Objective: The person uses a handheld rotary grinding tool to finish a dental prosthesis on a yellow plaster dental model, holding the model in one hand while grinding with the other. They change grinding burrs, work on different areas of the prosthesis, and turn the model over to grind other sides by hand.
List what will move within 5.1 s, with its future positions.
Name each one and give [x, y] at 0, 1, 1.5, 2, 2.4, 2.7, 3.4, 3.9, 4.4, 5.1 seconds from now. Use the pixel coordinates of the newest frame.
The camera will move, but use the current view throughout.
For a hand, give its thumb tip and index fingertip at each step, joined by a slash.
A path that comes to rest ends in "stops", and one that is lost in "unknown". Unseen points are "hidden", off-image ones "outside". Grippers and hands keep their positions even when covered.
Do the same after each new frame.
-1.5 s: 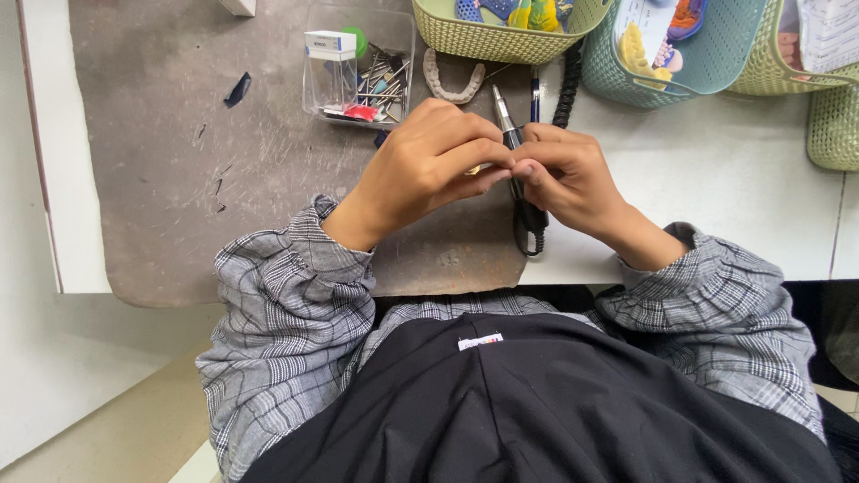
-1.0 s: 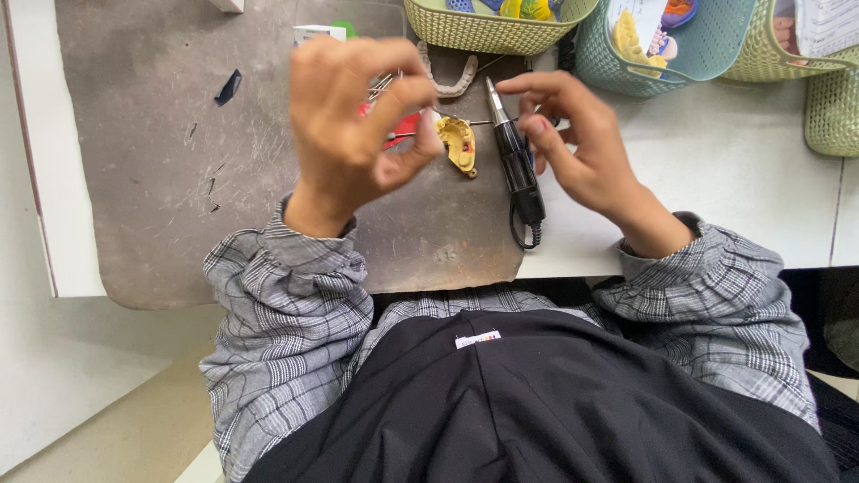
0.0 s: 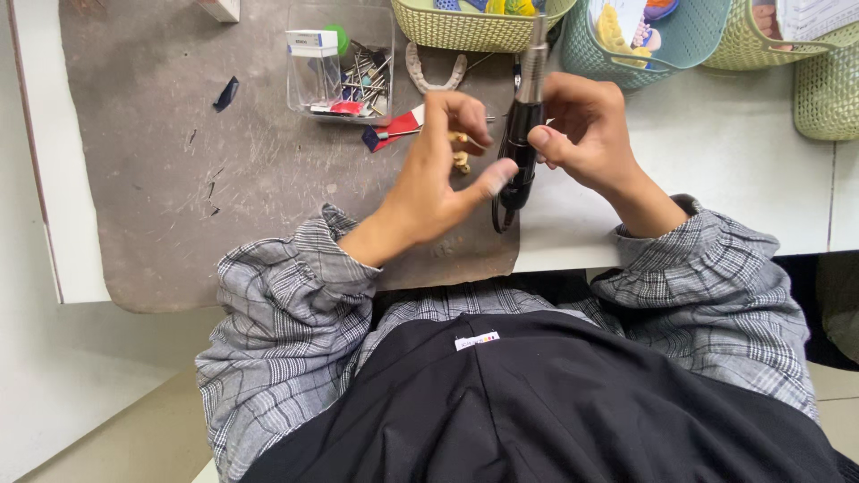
black handheld rotary grinder: [523, 127] [540, 202] [531, 203] [517, 184] [522, 185] [517, 180] [497, 165] [498, 173] [500, 169] [487, 153]
thin metal grinding burr: [478, 62] [478, 62] [478, 62] [478, 62] [478, 62] [494, 60] [533, 56] [540, 64] [537, 54] [513, 36]
light green woven plastic basket: [483, 23] [483, 23] [483, 23] [471, 19] outside outside outside stops
left hand: [508, 167]/[472, 119] [536, 245]/[527, 216] [527, 244]/[524, 216] [521, 216]/[512, 200] [523, 217]/[514, 201] [518, 212]/[511, 197] [500, 198]/[505, 183] [499, 203]/[504, 186] [503, 200]/[507, 181] [491, 189]/[496, 174]
right hand: [531, 131]/[528, 121] [497, 123]/[500, 110] [483, 101]/[469, 63] [471, 90]/[472, 67] [475, 83]/[478, 35] [472, 61]/[480, 52] [552, 48]/[551, 32] [549, 56]/[553, 31] [539, 66]/[546, 31] [490, 146]/[520, 37]

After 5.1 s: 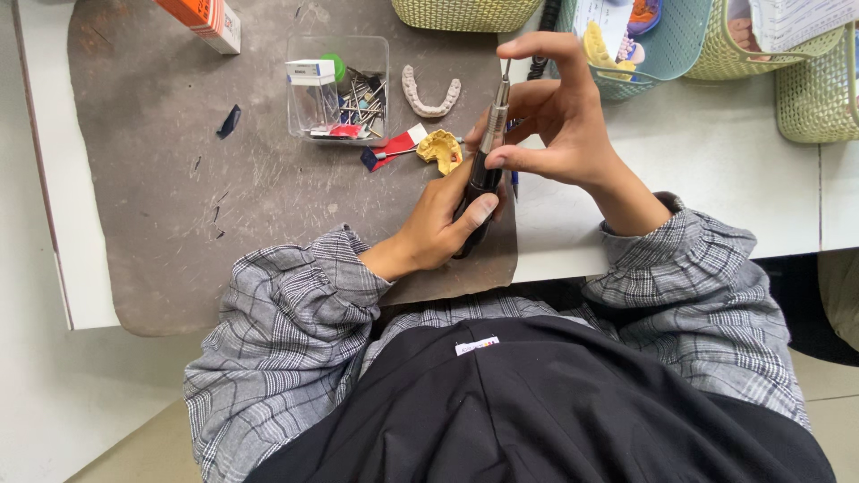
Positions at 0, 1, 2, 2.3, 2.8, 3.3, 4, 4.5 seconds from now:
black handheld rotary grinder: [486, 168] [483, 144] [577, 126] [614, 107] [626, 139] [593, 189] [597, 232] [604, 233]
small tooth-colored dental crown: hidden hidden hidden hidden hidden [458, 144] [473, 171] [473, 173]
clear plastic box of burrs: [338, 90] [338, 90] [301, 58] [308, 67] stops
thin metal grinding burr: [507, 68] [499, 29] [502, 40] [503, 43] [514, 81] [480, 138] [488, 176] [488, 179]
left hand: [490, 202]/[494, 187] [481, 188]/[495, 208] [359, 106]/[376, 94] [444, 198]/[458, 173] [478, 175]/[477, 158] [463, 153]/[462, 134] [474, 181]/[477, 159] [471, 183]/[473, 163]
right hand: [489, 161]/[515, 60] [489, 172]/[483, 114] [552, 162]/[563, 43] [555, 139]/[565, 59] [582, 129]/[578, 91] [528, 172]/[524, 148] [525, 204]/[519, 182] [529, 202]/[518, 190]

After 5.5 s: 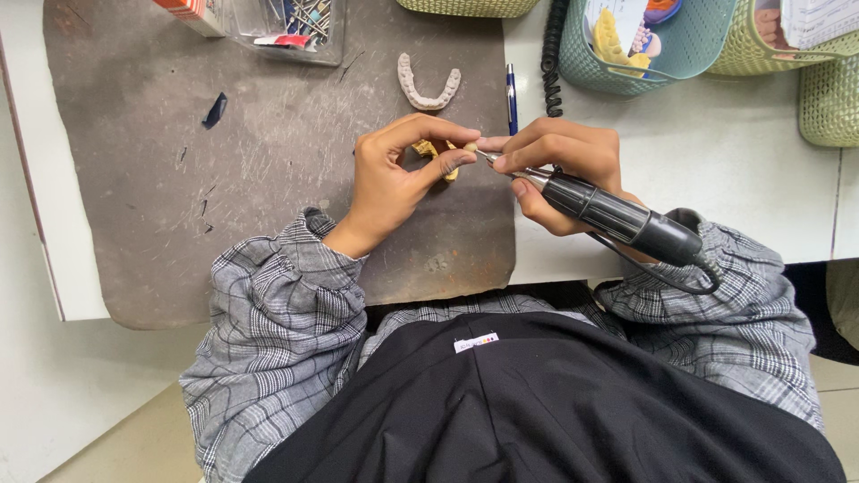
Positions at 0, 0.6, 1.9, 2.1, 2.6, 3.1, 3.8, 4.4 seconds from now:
black handheld rotary grinder: [601, 211] [599, 209] [594, 211] [594, 211] [595, 210] [595, 211] [595, 210] [614, 198]
left hand: [467, 154]/[469, 133] [465, 154]/[465, 134] [460, 157]/[458, 139] [462, 158]/[457, 139] stops

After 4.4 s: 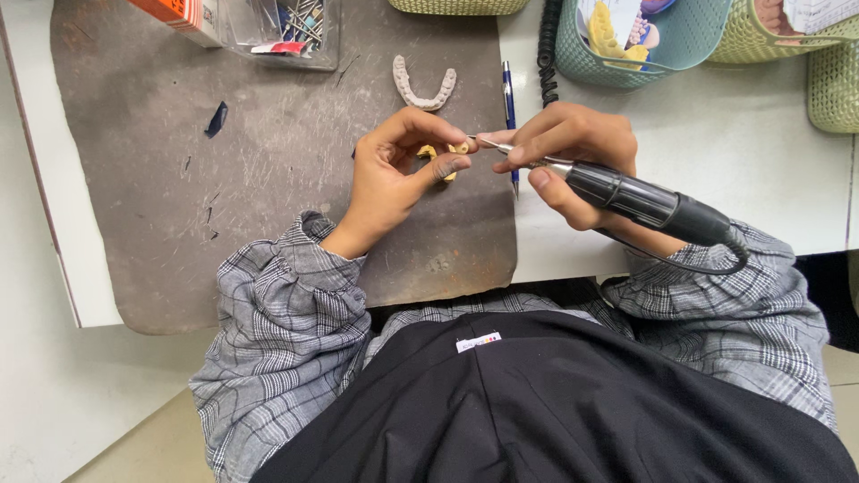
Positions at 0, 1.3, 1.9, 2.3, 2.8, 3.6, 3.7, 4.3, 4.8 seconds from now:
black handheld rotary grinder: [621, 193] [617, 202] [612, 204] [608, 206] [604, 211] [598, 208] stops
right hand: [534, 166]/[522, 156] [530, 175]/[521, 167] [525, 175]/[516, 166] [523, 172]/[517, 160] [517, 176]/[512, 165] [512, 174]/[504, 163] stops

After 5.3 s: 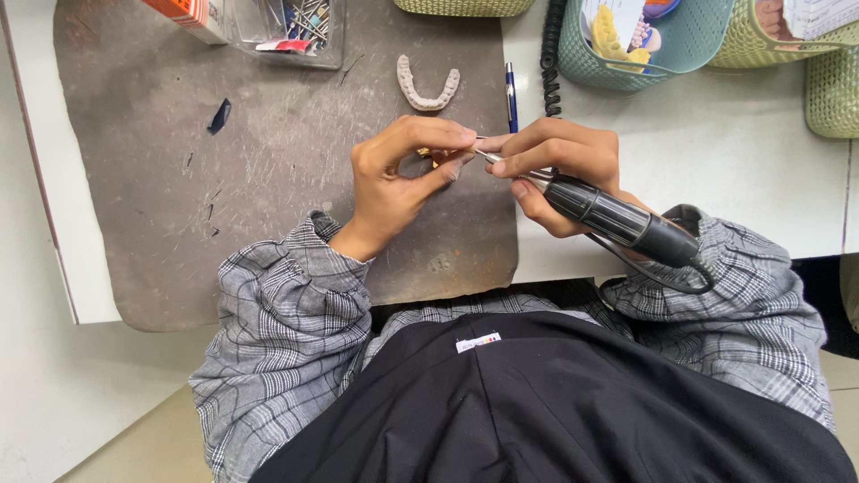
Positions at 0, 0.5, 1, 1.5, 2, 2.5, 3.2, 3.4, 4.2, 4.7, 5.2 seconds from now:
black handheld rotary grinder: [599, 209] [598, 202] [621, 200] [619, 212] [613, 213] [606, 224] [598, 221] [597, 222] [600, 211] [600, 205] [601, 203]
thin metal grinding burr: [481, 153] [478, 151] [506, 137] [495, 158] [485, 159] [486, 163] [484, 157] stops
right hand: [513, 174]/[505, 165] [511, 173]/[502, 164] [544, 166]/[536, 151] [537, 182]/[527, 170] [524, 182]/[521, 173] [520, 185]/[511, 176] [516, 180]/[504, 168] stops

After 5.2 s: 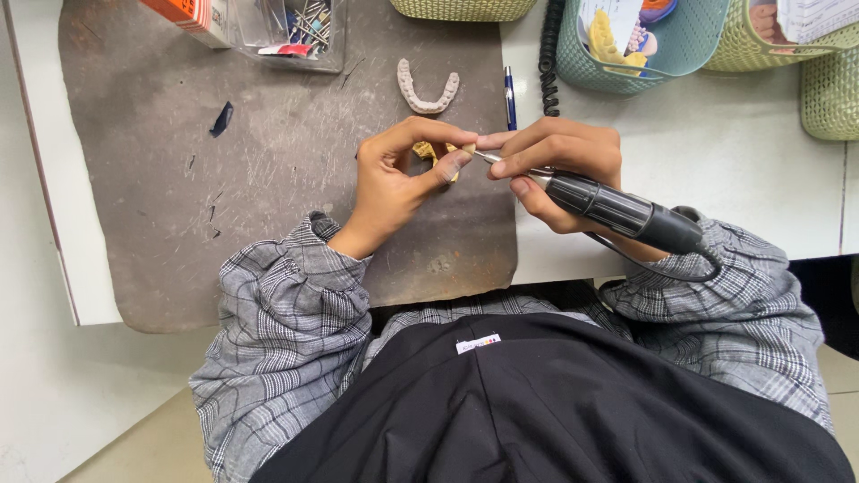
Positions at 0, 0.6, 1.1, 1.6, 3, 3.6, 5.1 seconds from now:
black handheld rotary grinder: [600, 203] [605, 199] [612, 187] [620, 163] [589, 140] [597, 137] [555, 160]
yellow plaster dental model: [429, 153] [429, 153] [429, 153] [429, 153] [452, 154] [457, 136] [461, 149]
small tooth-colored dental crown: [468, 149] [469, 150] [466, 144] [454, 145] [493, 141] [501, 134] [478, 152]
thin metal grinding burr: [481, 153] [481, 154] [482, 148] [518, 82] [485, 78] [494, 69] [478, 99]
left hand: [462, 160]/[465, 138] [463, 161]/[467, 141] [460, 154]/[464, 129] [454, 154]/[453, 133] [474, 191]/[444, 131] [455, 163]/[444, 141] [457, 153]/[451, 112]
right hand: [512, 174]/[504, 166] [513, 173]/[505, 167] [528, 167]/[519, 160] [553, 128]/[538, 116] [502, 142]/[523, 121] [510, 134]/[531, 110] [488, 147]/[501, 142]

